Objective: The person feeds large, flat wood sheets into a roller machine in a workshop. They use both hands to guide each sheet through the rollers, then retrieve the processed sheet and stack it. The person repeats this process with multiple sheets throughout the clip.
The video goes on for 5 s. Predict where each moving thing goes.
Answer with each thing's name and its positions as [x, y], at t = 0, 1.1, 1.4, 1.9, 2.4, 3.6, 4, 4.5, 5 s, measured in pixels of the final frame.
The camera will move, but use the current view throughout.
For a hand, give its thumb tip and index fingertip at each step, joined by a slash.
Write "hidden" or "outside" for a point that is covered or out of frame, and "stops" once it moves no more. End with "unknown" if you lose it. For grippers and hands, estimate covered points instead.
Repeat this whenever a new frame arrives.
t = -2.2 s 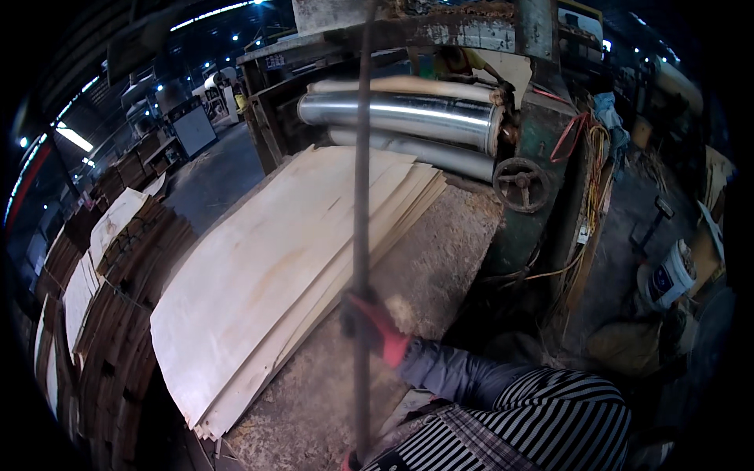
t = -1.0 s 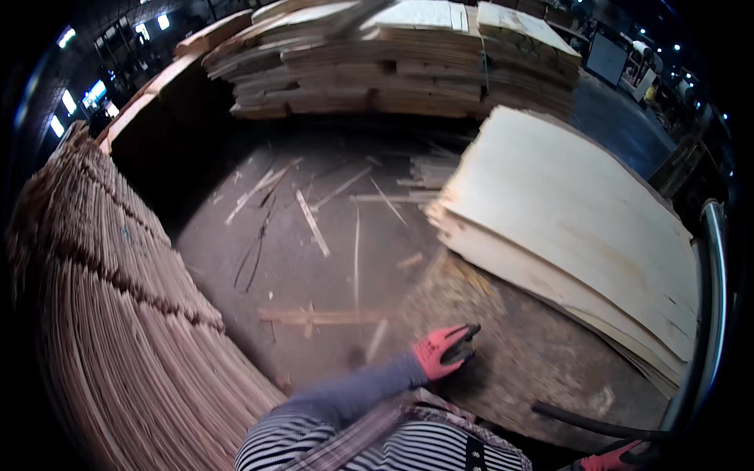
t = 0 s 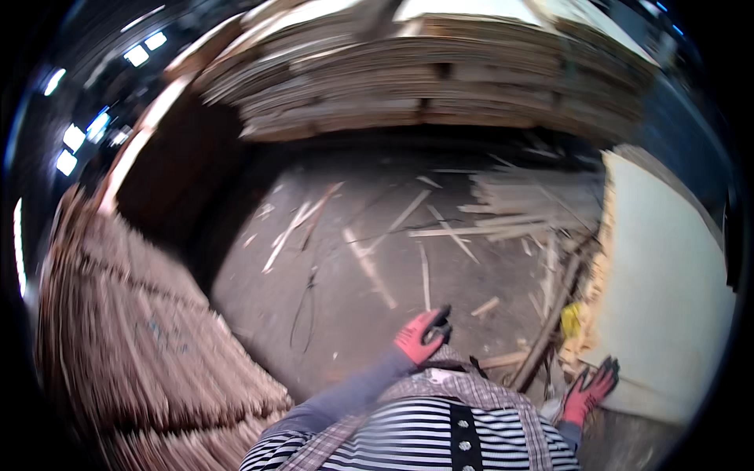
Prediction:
pale veneer sheet with orange stains: [666, 288] [645, 313] [659, 303] [652, 302] [694, 323] hidden hidden hidden hidden
pale wide veneer sheet: hidden hidden hidden hidden [664, 222] [680, 141] [707, 164] hidden [717, 157]
pale veneer sheet with small cracks: hidden hidden hidden hidden hidden hidden [649, 195] [649, 195] [688, 193]
left hand: [439, 336]/[438, 309] [599, 162]/[598, 156] [629, 139]/[628, 138] [605, 163]/[614, 164] [605, 154]/[607, 154] [640, 134]/[645, 152] [616, 167]/[614, 177] [610, 166]/[604, 175] [647, 150]/[650, 160]
right hand: [588, 371]/[609, 358] [594, 214]/[623, 222] [602, 202]/[631, 215] [626, 208]/[645, 209] [685, 238]/[697, 242] [641, 221]/[659, 232] [674, 231]/[689, 237] [691, 250]/[703, 261] [617, 244]/[641, 245]

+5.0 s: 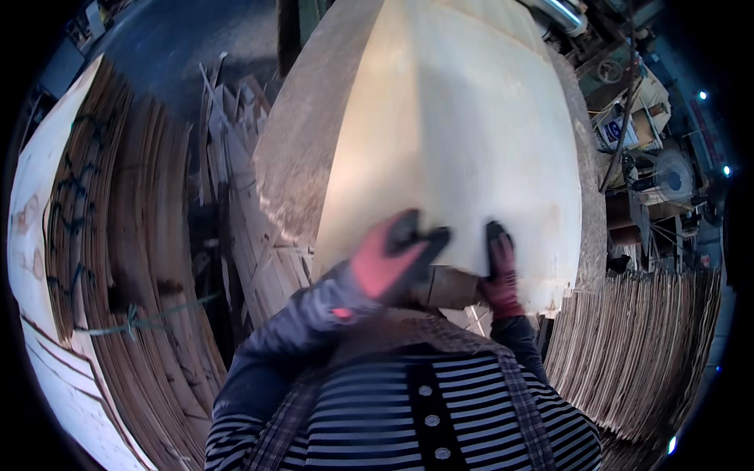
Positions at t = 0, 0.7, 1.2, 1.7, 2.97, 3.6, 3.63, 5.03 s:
pale veneer sheet with small cracks: [489, 147] [485, 63] [483, 22] hidden hidden hidden hidden hidden
pale wide veneer sheet: hidden [426, 218] [426, 218] [497, 152] [491, 28] hidden hidden hidden
pale veneer sheet with brown streak: hidden hidden hidden hidden [452, 157] [452, 165] [454, 165] [516, 37]
left hand: [418, 246]/[414, 222] [359, 275]/[326, 223] [342, 268]/[312, 225] [453, 277]/[429, 171] [336, 245]/[301, 219] [322, 224]/[309, 204] [326, 224]/[309, 202] [295, 245]/[306, 237]
right hand: [485, 278]/[494, 243] [480, 206]/[489, 169] [432, 160]/[448, 120] [549, 259]/[551, 236] [447, 123]/[458, 99] [410, 290]/[413, 253] [426, 284]/[435, 247] [423, 231]/[426, 182]

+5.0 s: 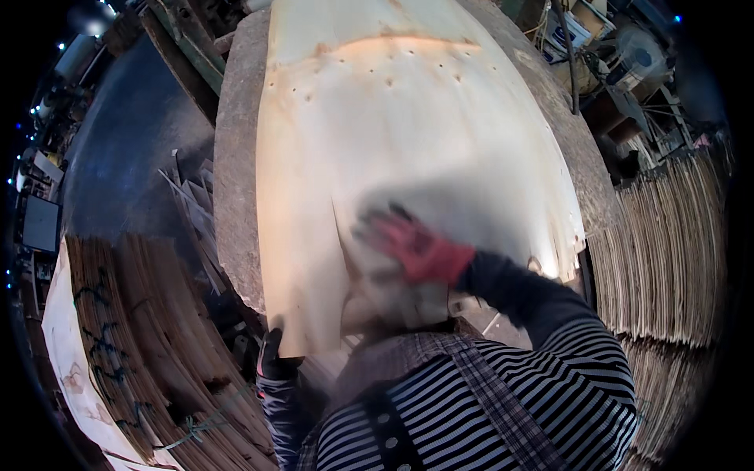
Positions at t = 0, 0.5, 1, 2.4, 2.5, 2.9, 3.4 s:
pale veneer sheet with large split: [401, 153] [346, 303] [375, 137] outside outside hidden hidden
narrow veneer sheet with knots: hidden [444, 275] [444, 275] [389, 147] [371, 159] [353, 105] [330, 39]
left hand: [278, 332]/[287, 317] [247, 351]/[208, 294] [291, 283]/[310, 270] [363, 278]/[363, 244] [330, 288]/[340, 260] [317, 285]/[310, 262] [368, 289]/[328, 263]
right hand: [380, 276]/[361, 229] [527, 296]/[542, 260] [453, 198]/[450, 163] [452, 332]/[453, 308] [438, 347]/[423, 335] [384, 258]/[376, 235] [352, 121]/[350, 98]

